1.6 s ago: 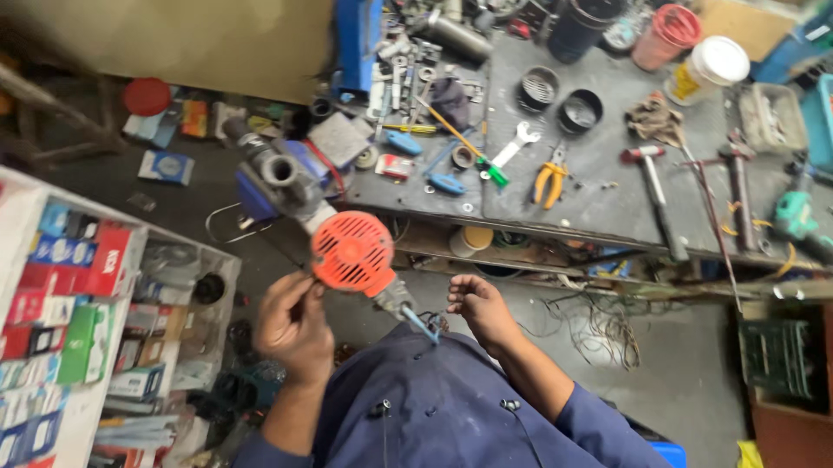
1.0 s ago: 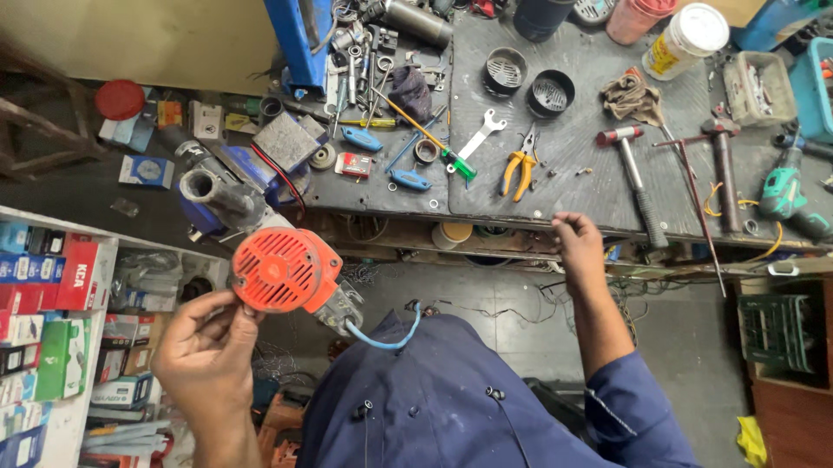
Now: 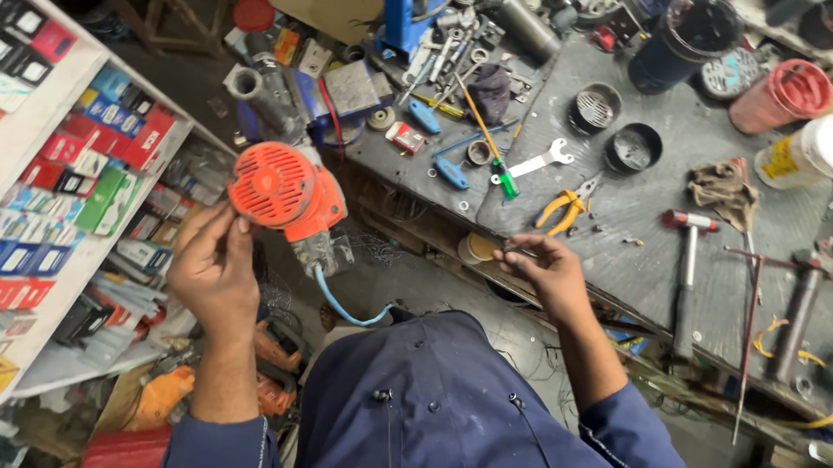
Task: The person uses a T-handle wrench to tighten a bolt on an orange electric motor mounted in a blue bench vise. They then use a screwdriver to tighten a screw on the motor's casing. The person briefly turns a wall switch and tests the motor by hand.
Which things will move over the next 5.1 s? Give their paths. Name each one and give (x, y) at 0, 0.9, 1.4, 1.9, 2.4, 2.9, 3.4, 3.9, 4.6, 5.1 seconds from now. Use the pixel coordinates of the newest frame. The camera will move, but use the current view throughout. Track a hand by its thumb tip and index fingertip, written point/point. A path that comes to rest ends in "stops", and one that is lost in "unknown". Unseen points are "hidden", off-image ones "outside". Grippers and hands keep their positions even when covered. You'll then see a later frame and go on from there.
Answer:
screwdriver with green handle and yellow shaft: (488, 137) (488, 137) (488, 137) (488, 137) (488, 137) (488, 137) (488, 137) (485, 132) (523, 105) (242, 188)
small black brush cap: (505, 244) (289, 281) (234, 274) (242, 204) (239, 199) (237, 198) (233, 198) hidden hidden hidden
left hand: (243, 216)/(236, 200) (230, 246)/(223, 221) (225, 297)/(204, 279) (245, 218)/(225, 206) (239, 211)/(226, 199) (236, 208)/(223, 195) (235, 212)/(221, 199) (245, 211)/(233, 199) (248, 208)/(243, 196) (255, 208)/(254, 199)
right hand: (514, 256)/(514, 242) (291, 295)/(307, 282) (241, 293)/(241, 276) (297, 269)/(296, 229) (311, 268)/(312, 226) (310, 268)/(314, 226) (343, 252)/(346, 216) (471, 162)/(479, 147) (503, 140)/(505, 126) (228, 230)/(217, 205)

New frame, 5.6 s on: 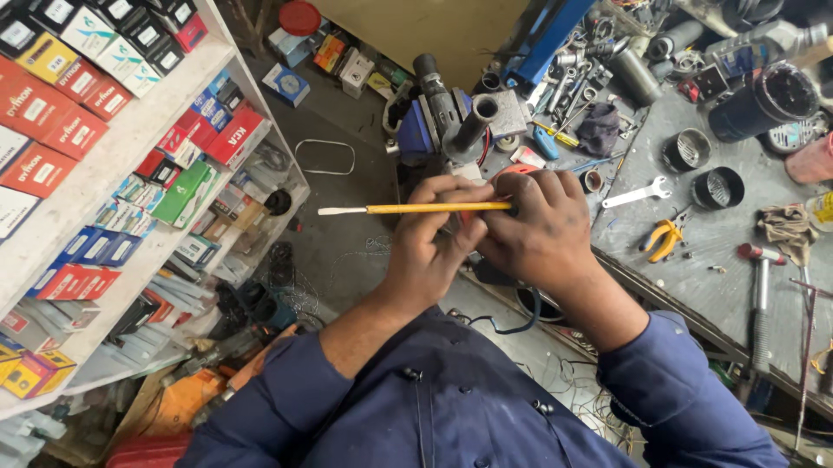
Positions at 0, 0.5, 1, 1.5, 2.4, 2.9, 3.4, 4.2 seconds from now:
screwdriver with green handle and yellow shaft: (449, 207) (324, 195) (360, 269) (375, 265) (361, 247) (368, 259) (359, 256) (364, 270)
left hand: (478, 224)/(478, 193) (333, 190)/(355, 197) (335, 298)/(337, 274) (351, 291)/(356, 270) (334, 250)/(340, 245) (315, 257)/(313, 236) (297, 285)/(306, 254) (296, 270)/(323, 292)
right hand: (477, 228)/(489, 215) (478, 222)/(490, 219) (479, 219)/(490, 210) (481, 216)/(488, 213) (467, 236)/(473, 221) (403, 270)/(384, 244) (405, 259)/(393, 245) (382, 277)/(372, 257)

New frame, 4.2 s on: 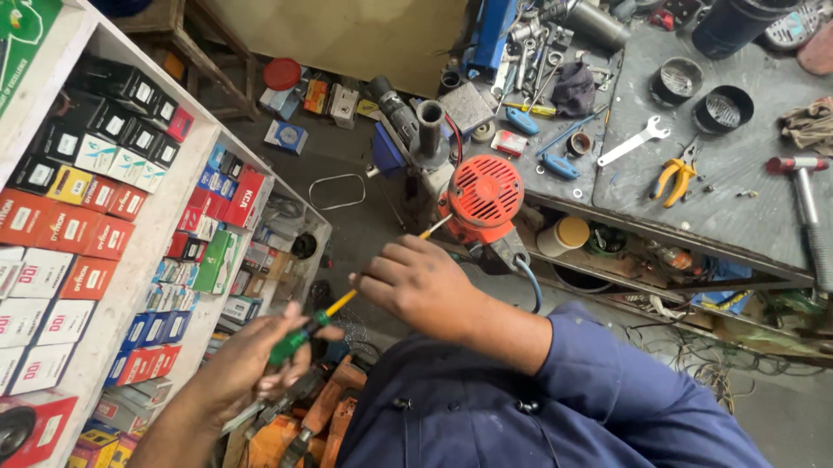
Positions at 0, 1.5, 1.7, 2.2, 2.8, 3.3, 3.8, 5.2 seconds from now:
screwdriver with green handle and yellow shaft: (354, 292) (359, 309) (463, 308) (408, 144) (495, 205) (487, 197) (482, 197) (481, 193)
small carbon brush with spring: (747, 194) (747, 194) (747, 194) (747, 194) (662, 179) (512, 186) (513, 181) (517, 178)
left hand: (300, 308)/(332, 321) (350, 342)/(326, 260) (453, 323)/(470, 285) (472, 192)/(460, 176) (496, 159)/(472, 164) (487, 160)/(480, 153) (486, 161)/(476, 156) (491, 156)/(481, 151)
right hand: (373, 294)/(359, 278) (411, 320)/(378, 291) (508, 306)/(511, 284) (763, 216)/(770, 198) (667, 188)/(674, 173) (529, 191)/(519, 176) (520, 184)/(515, 171) (521, 184)/(511, 166)

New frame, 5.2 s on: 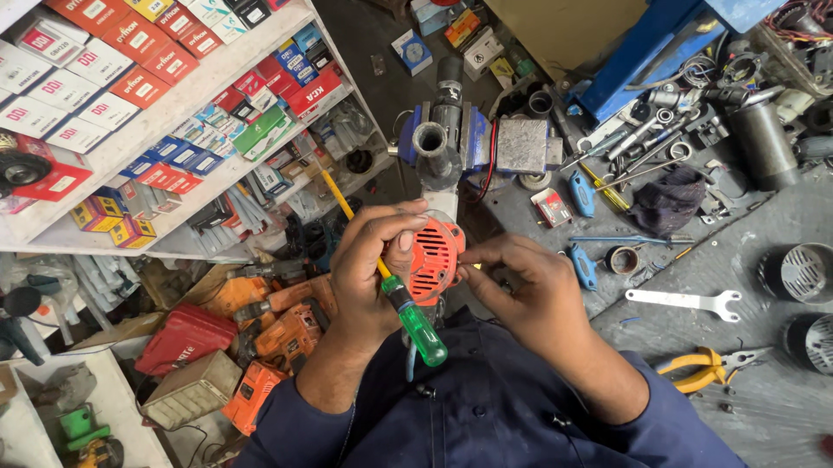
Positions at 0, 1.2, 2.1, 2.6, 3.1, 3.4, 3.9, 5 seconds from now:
screwdriver with green handle and yellow shaft: (380, 264) (381, 266) (334, 258) (341, 252) (373, 283) (384, 263) stops
small black brush cap: (729, 391) (729, 391) (729, 391) (730, 397) (617, 344) (473, 259) (459, 258) (460, 260)
left hand: (417, 235)/(422, 220) (409, 231)/(420, 219) (371, 241)/(367, 227) (370, 232)/(371, 220) (399, 252)/(409, 212) (416, 233)/(423, 214) stops
right hand: (467, 274)/(470, 250) (466, 265)/(471, 255) (553, 352)/(546, 333) (729, 406)/(745, 400) (627, 357)/(632, 352) (476, 277)/(486, 269) (460, 272)/(469, 263) (468, 267)/(471, 257)

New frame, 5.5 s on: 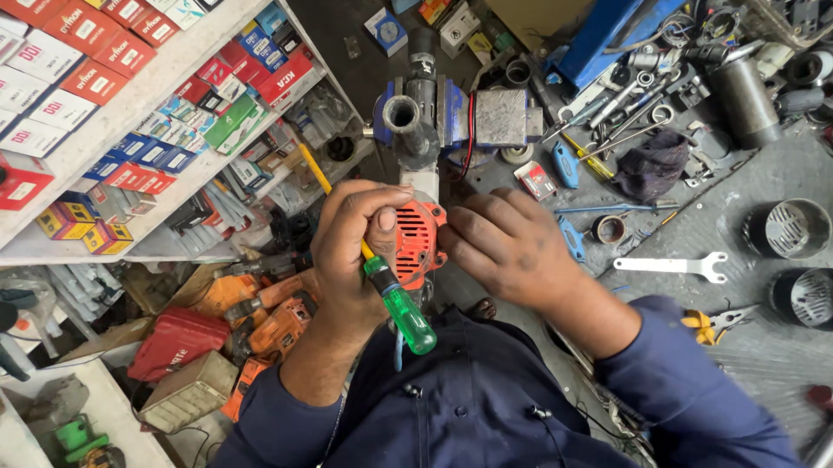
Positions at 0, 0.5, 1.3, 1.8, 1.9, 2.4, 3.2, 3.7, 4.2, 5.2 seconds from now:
screwdriver with green handle and yellow shaft: (363, 247) (366, 247) (365, 248) (365, 248) (363, 248) (365, 248) (364, 249) (364, 250) (364, 251) (661, 156)
left hand: (391, 210)/(404, 194) (393, 211)/(402, 193) (391, 207)/(403, 193) (389, 208)/(401, 195) (389, 208)/(401, 194) (390, 208)/(402, 195) (390, 214)/(403, 195) (391, 216)/(401, 196) (388, 216)/(402, 198) (703, 117)/outside
right hand: (461, 253)/(446, 231) (448, 254)/(453, 235) (454, 250)/(456, 236) (446, 249)/(457, 240) (446, 249)/(458, 238) (448, 245)/(455, 238) (449, 246)/(452, 237) (446, 250)/(449, 237) (439, 248)/(445, 233) (430, 248)/(433, 242)

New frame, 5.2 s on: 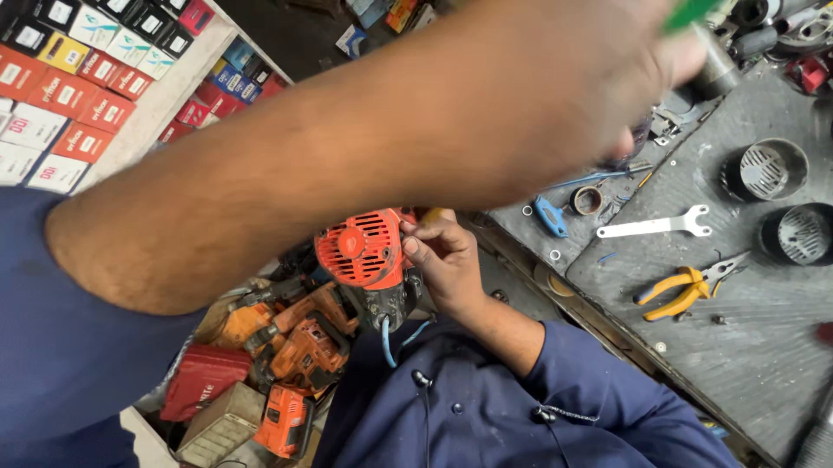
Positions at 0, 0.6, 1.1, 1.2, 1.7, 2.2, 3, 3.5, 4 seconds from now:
screwdriver with green handle and yellow shaft: (573, 117) (598, 145) (614, 164) (611, 166) (588, 182) (595, 191) (582, 211) (577, 209) (566, 225)
left hand: (603, 74)/(716, 2) (664, 112)/(771, 25) (700, 137)/(739, 109) (724, 127)/(744, 102) (734, 157)/(724, 168) (704, 187)/(723, 140) (569, 237)/(555, 222) (551, 234)/(537, 219) (547, 234)/(532, 240)
right hand: (408, 244)/(410, 237) (406, 248)/(399, 239) (411, 250)/(425, 207) (414, 248)/(426, 204) (428, 239)/(425, 215) (685, 178)/(730, 150) (644, 223)/(660, 198) (633, 209)/(643, 195) (618, 221)/(625, 251)

